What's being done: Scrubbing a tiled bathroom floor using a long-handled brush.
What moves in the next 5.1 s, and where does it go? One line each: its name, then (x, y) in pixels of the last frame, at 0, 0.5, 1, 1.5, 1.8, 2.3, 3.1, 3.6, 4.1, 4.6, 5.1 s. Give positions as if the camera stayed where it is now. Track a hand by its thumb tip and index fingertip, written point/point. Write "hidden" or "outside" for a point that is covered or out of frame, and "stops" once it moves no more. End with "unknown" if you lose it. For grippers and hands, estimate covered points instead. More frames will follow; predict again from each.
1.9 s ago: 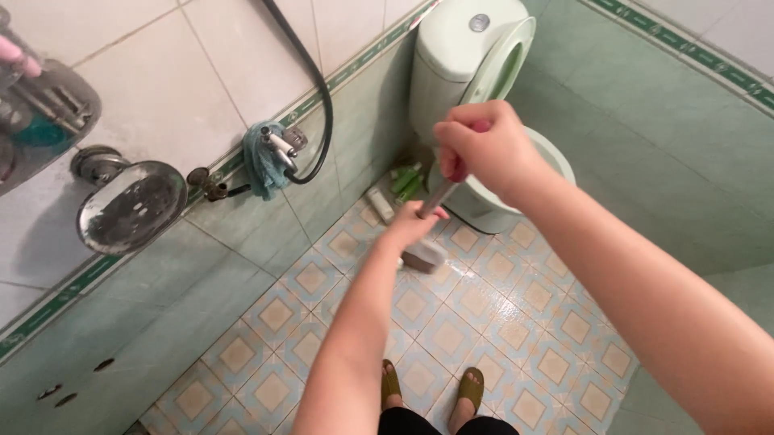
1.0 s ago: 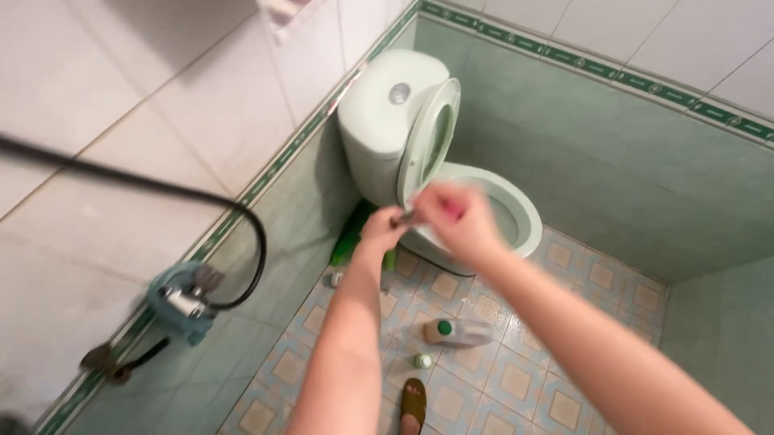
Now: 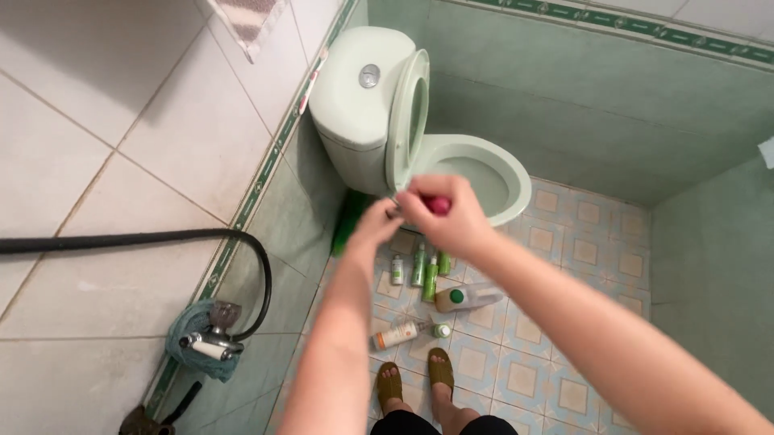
long-handled green brush with pink grip: (392, 214) (441, 243) (341, 303) (345, 300) (358, 246) (359, 282) (397, 242) (380, 192) (345, 214) (355, 189) (333, 237)
left hand: (409, 216)/(407, 210) (468, 238)/(457, 246) (358, 293)/(352, 299) (375, 285)/(368, 278) (382, 237)/(384, 236) (379, 272)/(376, 279) (403, 234)/(409, 238) (401, 193)/(395, 201) (370, 205)/(369, 220) (376, 181)/(376, 188) (349, 218)/(355, 235)
right hand: (407, 194)/(418, 210) (454, 160)/(460, 186) (364, 216)/(370, 235) (373, 229)/(371, 245) (392, 249)/(390, 258) (382, 225)/(385, 241) (449, 244)/(453, 255) (405, 198)/(417, 211) (367, 140)/(383, 151) (364, 195)/(367, 197) (358, 177)/(371, 182)

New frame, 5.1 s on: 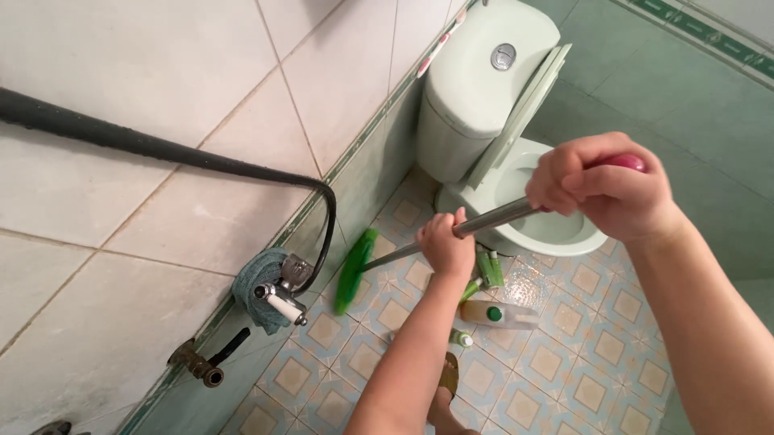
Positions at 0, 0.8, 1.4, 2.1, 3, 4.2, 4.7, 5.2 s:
long-handled green brush with pink grip: (462, 230) (437, 274) (469, 348) (501, 404) outside outside outside outside
left hand: (462, 209)/(459, 228) (458, 263)/(440, 280) (463, 306)/(460, 311) (499, 355)/(493, 355) outside outside outside outside
right hand: (578, 183)/(594, 196) (488, 192)/(490, 203) (598, 322)/(619, 336) outside outside outside outside outside

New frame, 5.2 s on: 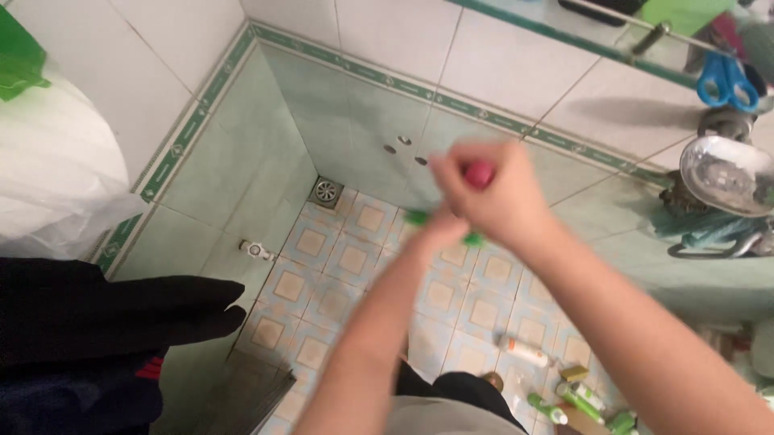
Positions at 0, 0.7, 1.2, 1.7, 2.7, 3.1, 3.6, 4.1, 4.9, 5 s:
long-handled green brush with pink grip: (457, 213) (419, 201) (428, 198) (488, 236) (352, 254) (293, 242) (306, 333) (325, 406) outside outside
dark door with frosted glass: (248, 399) (248, 399) (248, 399) (248, 399) (248, 399) (248, 399) outside outside outside outside
left hand: (485, 203)/(486, 183) (429, 214)/(424, 210) (455, 199)/(447, 203) (511, 238)/(495, 242) (368, 242)/(366, 244) (306, 259)/(287, 256) outside outside outside outside
right hand: (435, 161)/(452, 185) (472, 139)/(471, 172) (442, 103)/(452, 151) (514, 136)/(519, 176) (352, 195)/(358, 214) (274, 189)/(305, 204) (219, 341)/(253, 326) outside outside outside

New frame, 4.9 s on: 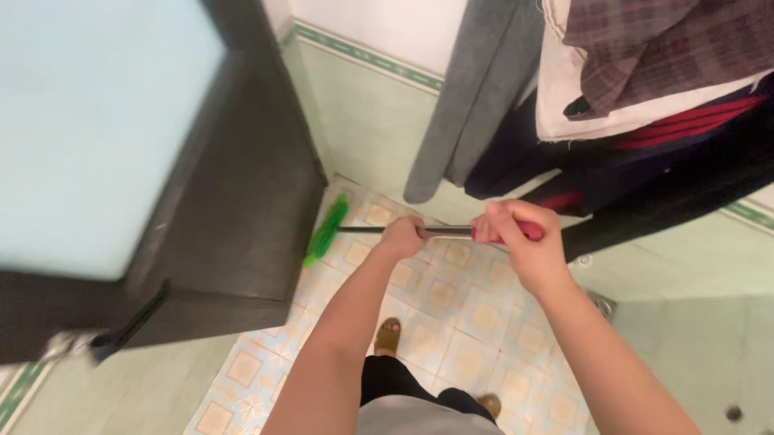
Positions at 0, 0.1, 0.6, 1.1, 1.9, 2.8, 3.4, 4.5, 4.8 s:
long-handled green brush with pink grip: (424, 232) (446, 232) (595, 286) (449, 214) (591, 287) (491, 229) (611, 307) (445, 244) (367, 202)
left hand: (428, 235)/(423, 237) (455, 239)/(448, 236) (603, 304)/(597, 304) (451, 228)/(457, 223) (587, 307)/(582, 304) (493, 234)/(478, 233) (617, 314)/(608, 319) (466, 267)/(460, 270) (386, 220)/(382, 218)
right hand: (493, 208)/(494, 235) (522, 210)/(512, 215) (704, 255)/(686, 277) (517, 193)/(511, 207) (663, 265)/(648, 285) (570, 207)/(573, 233) (687, 273)/(677, 297) (481, 206)/(472, 230) (375, 201)/(375, 215)

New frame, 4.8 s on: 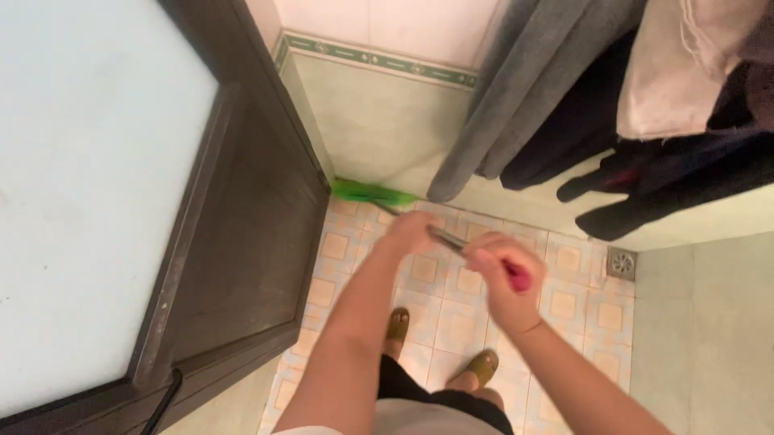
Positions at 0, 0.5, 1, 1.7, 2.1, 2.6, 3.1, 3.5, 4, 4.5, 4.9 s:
long-handled green brush with pink grip: (434, 232) (359, 211) (348, 202) (349, 187) (347, 187) (349, 171) (355, 186) (370, 151) (338, 175) (357, 221) (364, 196)
left hand: (439, 236)/(433, 233) (384, 202)/(382, 203) (381, 195)/(378, 198) (381, 185)/(380, 186) (380, 180)/(377, 180) (377, 167)/(376, 172) (384, 186)/(382, 185) (409, 154)/(405, 153) (373, 172)/(370, 160) (389, 216)/(384, 223) (392, 193)/(383, 194)
right hand: (485, 252)/(489, 268) (329, 201)/(346, 209) (305, 150)/(326, 167) (321, 102)/(330, 114) (321, 139)/(333, 146) (335, 148)/(342, 154) (347, 132)/(354, 149) outside/(412, 37) (293, 143)/(321, 162) (316, 163)/(351, 179) (339, 201)/(363, 210)

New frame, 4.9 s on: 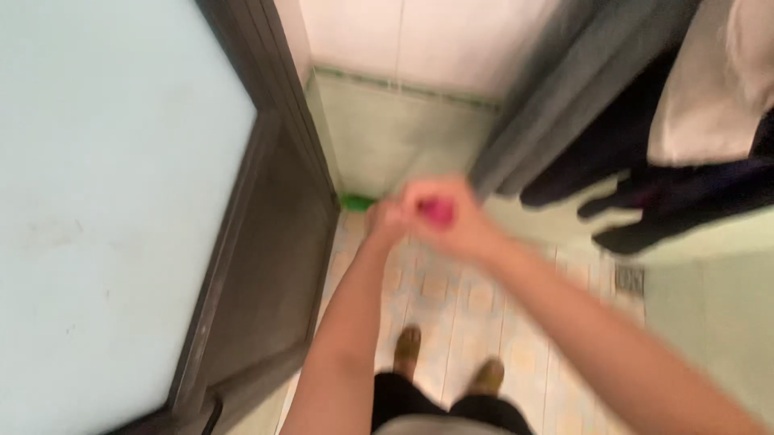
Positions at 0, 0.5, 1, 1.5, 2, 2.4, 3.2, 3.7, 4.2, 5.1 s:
long-handled green brush with pink grip: (397, 210) (517, 259) (457, 277) (703, 392) outside outside outside (724, 361) outside outside
left hand: (416, 206)/(406, 208) (543, 269)/(539, 254) (445, 271)/(438, 265) (651, 366)/(636, 361) (712, 431)/(683, 417) (505, 393)/(494, 390) outside (658, 340)/(653, 336) outside outside
right hand: (393, 215)/(416, 224) (502, 265)/(536, 265) (554, 256)/(552, 274) outside outside outside outside outside outside outside

